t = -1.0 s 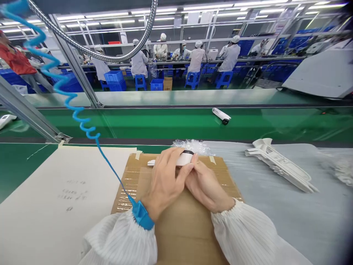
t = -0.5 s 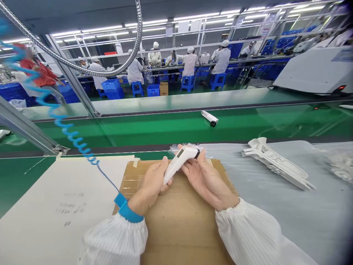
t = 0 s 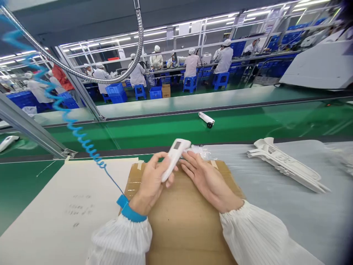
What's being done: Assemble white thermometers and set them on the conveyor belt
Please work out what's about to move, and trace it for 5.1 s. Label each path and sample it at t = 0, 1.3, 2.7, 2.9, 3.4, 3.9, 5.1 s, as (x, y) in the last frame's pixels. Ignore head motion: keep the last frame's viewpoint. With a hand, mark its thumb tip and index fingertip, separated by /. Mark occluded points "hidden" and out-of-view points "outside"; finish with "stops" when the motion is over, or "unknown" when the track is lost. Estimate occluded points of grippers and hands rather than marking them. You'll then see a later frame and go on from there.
white thermometer: (174, 158) (123, 137) stops
white thermometer body: (206, 119) (206, 119) (206, 119) (185, 119) hidden (179, 168) (159, 178)
left hand: (171, 157)/(170, 158) (147, 156)/(147, 149) (170, 134)/(169, 130) (178, 131)/(173, 131) (160, 134)/(151, 128) (185, 176)/(190, 168) (167, 156)/(164, 150)
right hand: (196, 151)/(187, 151) (194, 157)/(191, 155) (192, 159)/(189, 157) (193, 159)/(190, 157) (194, 156)/(192, 153) (188, 163)/(189, 164) (219, 154)/(215, 149)

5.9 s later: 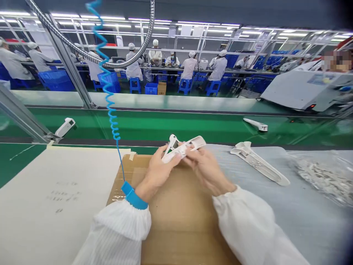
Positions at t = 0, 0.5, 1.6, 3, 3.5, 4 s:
white thermometer body: (170, 147) (169, 145) (200, 162) (186, 157) (138, 125) (89, 126)
white thermometer cover: (186, 148) (182, 150) (197, 167) (180, 163) (135, 126) hidden
left hand: (179, 153)/(174, 149) (168, 145)/(170, 154) (200, 175)/(190, 162) (180, 151)/(182, 169) (136, 131)/(137, 131) (179, 143)/(181, 140)
right hand: (186, 146)/(190, 144) (190, 150)/(188, 142) (206, 146)/(199, 152) (193, 146)/(186, 145) (188, 149)/(188, 145) (209, 146)/(204, 145)

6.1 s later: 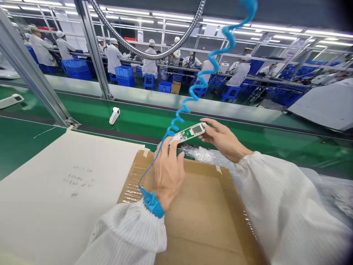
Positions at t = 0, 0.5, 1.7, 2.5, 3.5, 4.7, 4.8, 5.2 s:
white thermometer body: (189, 133) (202, 166) (179, 151) (193, 155) (211, 157) (216, 165) (219, 164) (211, 163)
white thermometer cover: (292, 185) (292, 185) (292, 185) (251, 165) (200, 160) (203, 166) (206, 165) (198, 162)
left hand: (181, 154)/(180, 144) (195, 168)/(196, 167) (172, 152)/(171, 155) (198, 162)/(190, 158) (196, 165)/(196, 155) (200, 166)/(196, 157) (198, 168)/(193, 157) (188, 155)/(188, 171)
right hand: (202, 125)/(199, 122) (213, 160)/(209, 160) (213, 155)/(211, 157) (247, 159)/(249, 152) (209, 158)/(203, 150) (217, 154)/(206, 155) (223, 151)/(213, 154) (220, 152)/(203, 150)

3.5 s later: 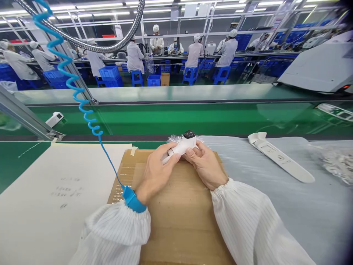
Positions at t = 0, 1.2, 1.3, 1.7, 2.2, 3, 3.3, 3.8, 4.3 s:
white thermometer body: hidden hidden hidden hidden (143, 125) (67, 118) stops
white thermometer cover: (180, 150) (182, 155) (186, 153) (177, 152) (139, 126) hidden hidden hidden hidden
left hand: (179, 155)/(179, 145) (181, 155)/(178, 147) (180, 158)/(176, 148) (170, 146)/(172, 163) (138, 131)/(139, 130) (179, 145)/(183, 142) (154, 148)/(156, 148) (154, 148)/(154, 145) (154, 148)/(154, 145)
right hand: (189, 146)/(186, 139) (195, 141)/(186, 144) (202, 137)/(193, 141) (198, 139)/(183, 139) (187, 146)/(184, 142) (187, 150)/(189, 142) (189, 148)/(191, 141) (209, 137)/(208, 135) (196, 144)/(197, 139)

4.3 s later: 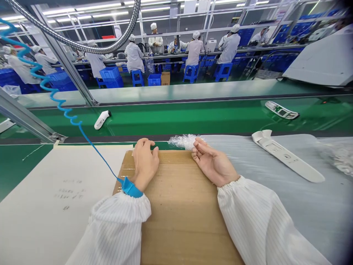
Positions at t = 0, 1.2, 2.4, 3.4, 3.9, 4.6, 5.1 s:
white thermometer body: (282, 110) (282, 110) (282, 110) (282, 110) (282, 110) (282, 110) (203, 113)
left hand: (155, 148)/(155, 145) (152, 152)/(155, 146) (150, 148)/(155, 146) (148, 150)/(155, 144) (150, 147)/(154, 143) (162, 149)/(161, 152) (176, 160)/(178, 156)
right hand: (197, 144)/(198, 139) (196, 145)/(198, 140) (195, 145)/(200, 140) (196, 145)/(198, 141) (196, 145)/(198, 140) (195, 145)/(197, 141) (206, 119)/(206, 114)

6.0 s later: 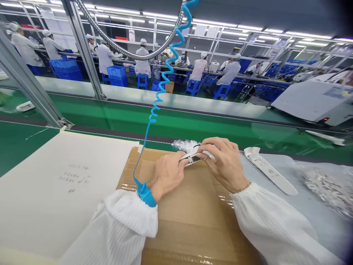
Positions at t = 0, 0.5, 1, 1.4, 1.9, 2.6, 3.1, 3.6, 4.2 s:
white thermometer body: (191, 158) (161, 142) (164, 141) (175, 142) (171, 139) (200, 148) (203, 151) (200, 155) (193, 148)
white thermometer cover: (270, 172) (270, 172) (259, 162) (232, 144) (190, 153) (191, 153) (197, 155) (194, 159) (187, 151)
left hand: (187, 159)/(189, 161) (159, 142)/(162, 148) (169, 145)/(165, 146) (181, 146)/(174, 147) (181, 149)/(171, 149) (190, 158)/(190, 150) (194, 162)/(189, 153) (200, 164)/(198, 152) (179, 146)/(176, 160)
right hand: (198, 150)/(197, 151) (200, 143)/(200, 147) (261, 167)/(268, 169) (231, 147)/(226, 147) (193, 159)/(191, 145) (198, 150)/(190, 148) (210, 142)/(199, 149) (201, 147)/(189, 151) (206, 144)/(192, 144)

